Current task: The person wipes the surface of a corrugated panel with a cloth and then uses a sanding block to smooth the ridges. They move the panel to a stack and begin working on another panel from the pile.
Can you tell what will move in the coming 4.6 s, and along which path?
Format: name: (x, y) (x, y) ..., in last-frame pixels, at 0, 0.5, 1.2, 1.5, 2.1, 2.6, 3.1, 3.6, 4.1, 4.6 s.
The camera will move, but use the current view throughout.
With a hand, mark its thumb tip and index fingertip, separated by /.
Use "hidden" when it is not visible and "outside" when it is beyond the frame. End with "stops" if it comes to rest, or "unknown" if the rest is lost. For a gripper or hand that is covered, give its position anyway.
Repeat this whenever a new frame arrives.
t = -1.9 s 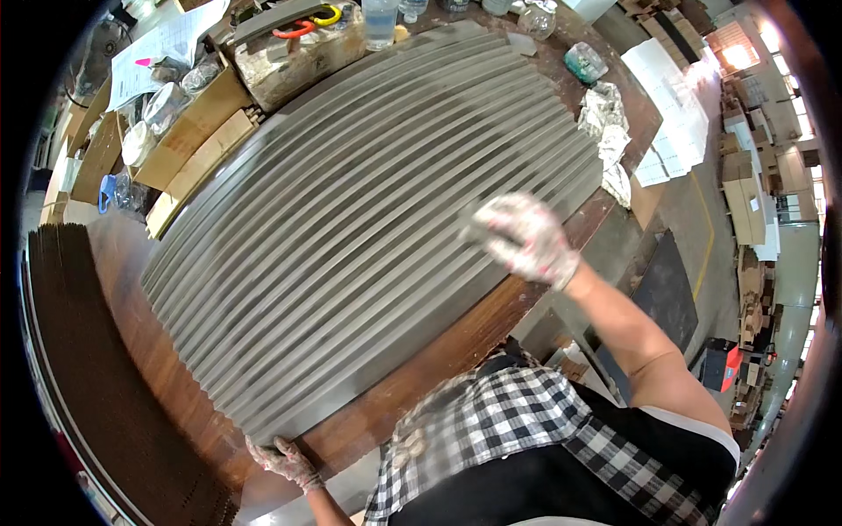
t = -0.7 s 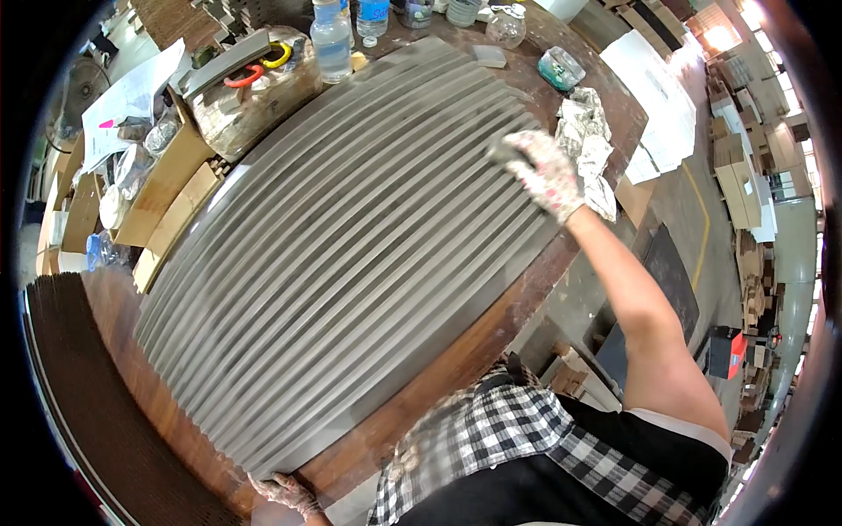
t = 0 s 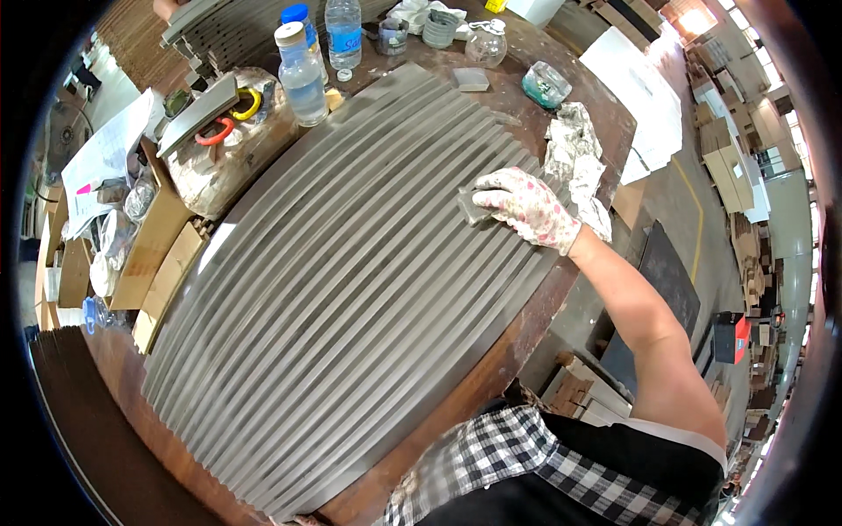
small grey sanding block: (471, 203) (418, 187) (514, 115) (435, 175) (200, 448) (297, 384) (231, 481) (325, 368) (407, 275) (378, 263)
bunch of long grey slats: (342, 283) (344, 289) (358, 278) (338, 298) (291, 351) (271, 375) (285, 356) (307, 340) (325, 316) (324, 303)
right hand: (494, 217)/(476, 200) (437, 196)/(422, 174) (525, 124)/(516, 106) (461, 183)/(443, 163) (209, 450)/(202, 449) (323, 387)/(289, 381) (250, 486)/(228, 480) (346, 378)/(326, 358) (421, 286)/(414, 261) (387, 275)/(380, 249)

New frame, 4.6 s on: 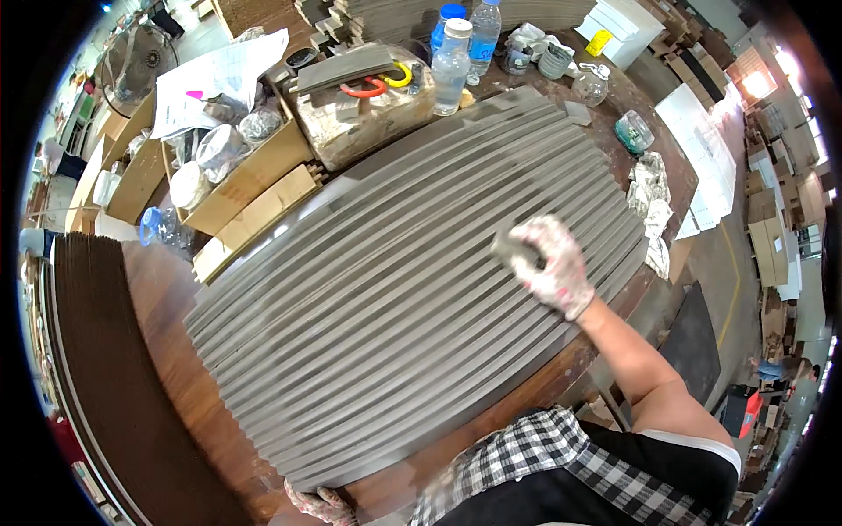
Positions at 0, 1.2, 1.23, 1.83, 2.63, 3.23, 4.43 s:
small grey sanding block: (508, 247) (592, 132) (588, 130) (557, 128) (219, 330) (220, 346) (408, 173)
bunch of long grey slats: (414, 283) (442, 262) (442, 261) (434, 274) (402, 303) (377, 310) (390, 306)
right hand: (513, 259)/(513, 235) (592, 134)/(596, 124) (582, 136)/(587, 123) (559, 134)/(565, 119) (239, 333)/(218, 311) (232, 347)/(212, 335) (413, 190)/(399, 169)

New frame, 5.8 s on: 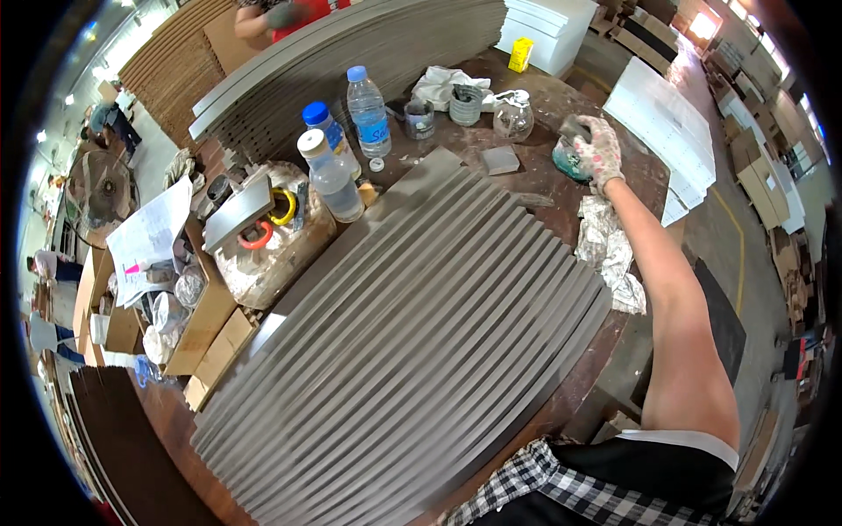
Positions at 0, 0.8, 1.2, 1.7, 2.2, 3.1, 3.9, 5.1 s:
bunch of long grey slats: (401, 342) (362, 404) (352, 424) (358, 433) (352, 448) (418, 412) (438, 426) (409, 428)
left hand: outside outside (444, 507)/(429, 506) (437, 498)/(423, 501) (412, 517)/(406, 513) (313, 407)/(303, 411) (303, 471)/(296, 466) (257, 506)/(262, 507)
right hand: (576, 139)/(577, 118) (313, 297)/(305, 286) (316, 318)/(331, 296) (332, 352)/(342, 332) (333, 356)/(322, 346) (493, 444)/(496, 452) (506, 456)/(515, 466) (495, 166)/(491, 165)

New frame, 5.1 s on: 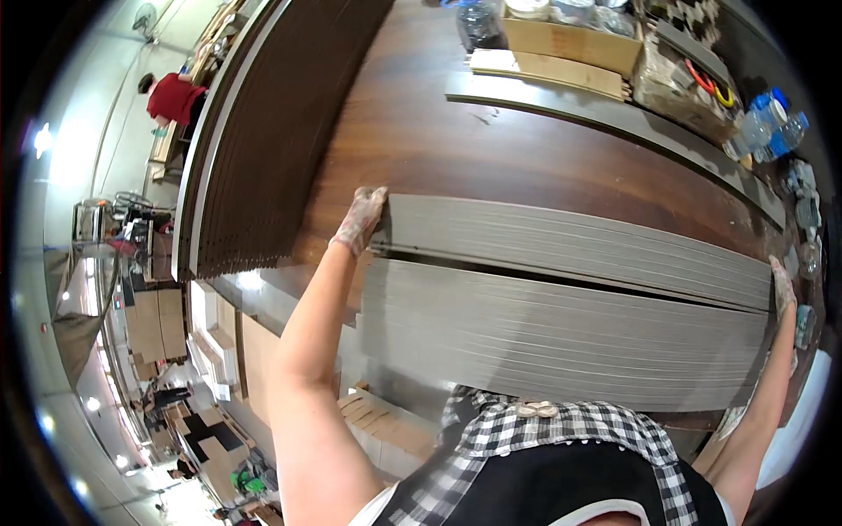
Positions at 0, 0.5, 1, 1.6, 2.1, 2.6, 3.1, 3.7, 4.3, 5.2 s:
bunch of long grey slats: (579, 289) (561, 274) (580, 233) (595, 246) (609, 242) (613, 227) (600, 229) (606, 230) (606, 249) (631, 258)
left hand: (386, 185)/(379, 191) (396, 185)/(387, 184) (369, 151)/(366, 141) (369, 161)/(368, 147) (363, 164)/(362, 163) (380, 118)/(378, 116) (401, 109)/(396, 112) (394, 125)/(388, 126) (372, 156)/(368, 149) (355, 150)/(364, 154)
right hand: (773, 256)/(769, 252) (772, 245)/(769, 241) (789, 272)/(784, 261) (780, 274)/(779, 261) (766, 256)/(769, 251) (781, 258)/(783, 258) (769, 227)/(772, 232) (773, 238)/(776, 242) (770, 262)/(776, 260) (768, 252)/(778, 251)

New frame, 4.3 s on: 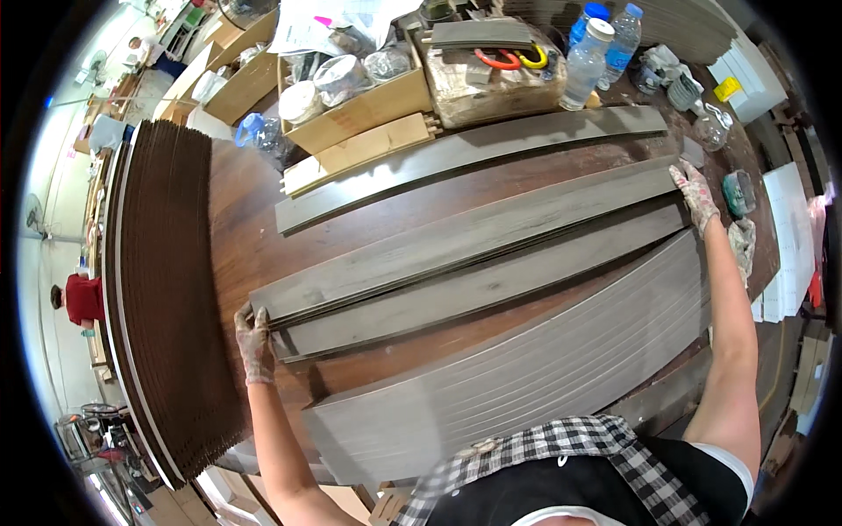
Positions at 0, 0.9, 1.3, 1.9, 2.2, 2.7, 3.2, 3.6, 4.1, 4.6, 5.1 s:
bunch of long grey slats: (493, 283) (520, 278) (536, 308) (508, 306) (520, 310) (521, 329) (534, 312) (527, 321) (476, 338) (549, 299) (532, 353)
left hand: (260, 308)/(254, 301) (243, 312)/(252, 308) (254, 359)/(257, 353) (262, 349)/(269, 338) (257, 348)/(276, 345) (262, 359)/(250, 359) (383, 319)/(379, 297) (386, 306)/(375, 289) (351, 321)/(338, 309) (369, 331)/(357, 318) (389, 374)/(384, 347)
right hand: (670, 167)/(676, 159) (661, 165)/(672, 152) (681, 201)/(693, 184) (681, 180)/(688, 174) (679, 172)/(676, 169) (650, 175)/(660, 177) (666, 348)/(653, 362) (515, 405)/(509, 430) (487, 414)/(483, 423) (511, 386)/(492, 375) (519, 423)/(502, 403)

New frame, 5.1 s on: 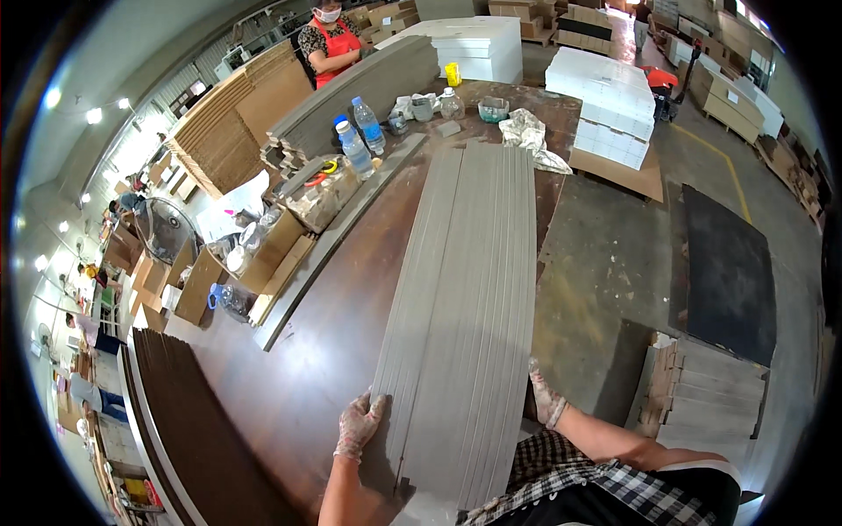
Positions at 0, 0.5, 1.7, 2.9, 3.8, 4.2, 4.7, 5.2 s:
bunch of long grey slats: (463, 302) (492, 306) (517, 342) (475, 438) (474, 385) (452, 369) (408, 331) (410, 308)
left hand: (384, 398)/(373, 390) (425, 429)/(425, 427) (513, 472)/(520, 455) outside/(529, 515) (563, 430)/(546, 411) (557, 398)/(544, 378) (528, 313)/(553, 310) (527, 266)/(551, 271)
right hand: (522, 362)/(499, 365) (571, 335)/(545, 346) unknown

